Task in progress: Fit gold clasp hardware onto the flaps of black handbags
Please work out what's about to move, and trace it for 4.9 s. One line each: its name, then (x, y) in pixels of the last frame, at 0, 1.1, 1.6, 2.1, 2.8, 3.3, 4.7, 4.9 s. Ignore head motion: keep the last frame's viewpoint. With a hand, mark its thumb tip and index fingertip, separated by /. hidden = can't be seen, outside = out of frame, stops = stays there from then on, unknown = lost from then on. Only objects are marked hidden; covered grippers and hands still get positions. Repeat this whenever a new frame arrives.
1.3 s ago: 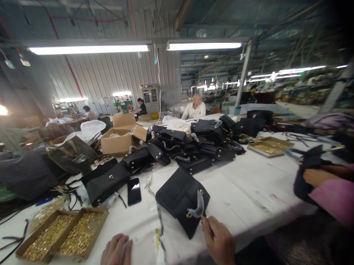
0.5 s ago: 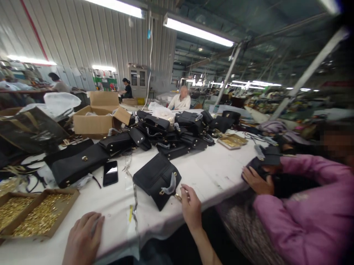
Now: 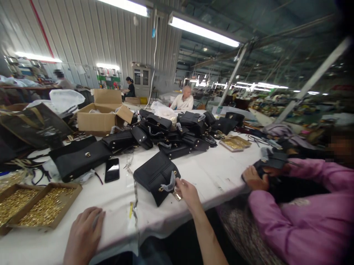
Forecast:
black handbag with gold clasp and plastic-wrapped handle: (157, 177) (139, 185) (134, 208) (141, 212) (164, 229) (151, 205) (151, 196) (151, 194)
left hand: (104, 215)/(103, 212) (102, 215)/(102, 214) (117, 219)/(112, 202) (119, 220)/(123, 207) (127, 219)/(130, 228) (119, 220)/(122, 222) (136, 206)/(133, 211) (134, 204)/(132, 209)
right hand: (177, 179)/(178, 182) (156, 156)/(158, 160) (142, 194)/(141, 195) (148, 195)/(146, 199) (141, 234)/(139, 218) (141, 194)/(137, 195) (144, 211)/(141, 209) (145, 210)/(140, 202)

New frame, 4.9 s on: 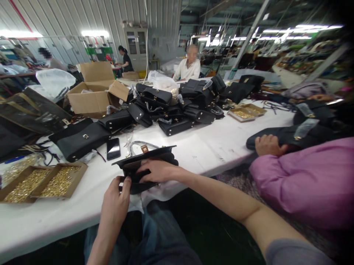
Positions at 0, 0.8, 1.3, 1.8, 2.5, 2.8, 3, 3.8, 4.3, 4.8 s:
left hand: (129, 178)/(129, 182) (127, 178)/(127, 181) (126, 182)/(125, 174) (124, 182)/(126, 173) (123, 181)/(125, 171) stops
right hand: (140, 182)/(136, 176) (136, 173)/(132, 173) (137, 174)/(131, 175) (130, 178)/(126, 179) (127, 176)/(124, 177) (126, 177)/(121, 177) (124, 178)/(119, 177) (126, 176)/(126, 178) (131, 176)/(128, 183) unknown

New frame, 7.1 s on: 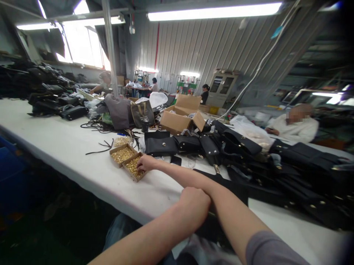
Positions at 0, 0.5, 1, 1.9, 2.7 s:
black handbag with gold clasp and plastic-wrapped handle: (217, 210) (221, 211) (215, 214) (224, 217) (227, 224)
left hand: (202, 207)/(203, 210) (201, 211)/(204, 211) (194, 208)/(198, 200) (193, 209)/(194, 215) (197, 216)/(199, 218)
right hand: (138, 171)/(138, 169) (141, 159)/(139, 158) (175, 158)/(172, 155) (209, 206)/(206, 206) (206, 222)/(203, 218)

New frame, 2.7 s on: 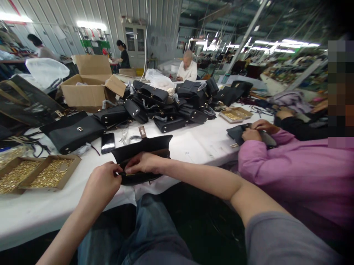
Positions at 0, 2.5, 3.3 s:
black handbag with gold clasp and plastic-wrapped handle: (143, 161) (145, 173) (146, 175)
left hand: (118, 175)/(123, 173) (124, 190)/(119, 184) (122, 190)/(121, 186)

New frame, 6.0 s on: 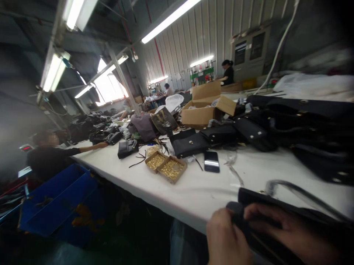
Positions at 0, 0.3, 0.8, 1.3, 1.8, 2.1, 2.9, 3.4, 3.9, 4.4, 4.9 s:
black handbag with gold clasp and plastic-wrapped handle: (288, 228) (302, 240) (311, 245) (307, 245) (305, 249) (307, 248) (304, 247) (299, 249) (302, 249) (301, 244) (296, 242)
left hand: (237, 228)/(239, 218) (238, 223)/(244, 220) (241, 224)/(242, 219) (245, 225)/(246, 219) (244, 222)/(245, 219) (244, 224)/(241, 216) (243, 225)/(247, 220) (241, 228)/(255, 227) (240, 227)/(247, 222) (240, 228)/(257, 228) (238, 223)/(245, 219)

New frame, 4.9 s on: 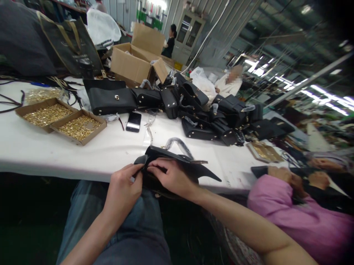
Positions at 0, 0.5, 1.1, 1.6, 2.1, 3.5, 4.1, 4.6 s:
black handbag with gold clasp and plastic-wrapped handle: (171, 172) (170, 177) (171, 178) (168, 179) (165, 179) (169, 176) (165, 177) (158, 174)
left hand: (141, 170)/(147, 166) (143, 170)/(149, 170) (141, 178)/(148, 169) unknown

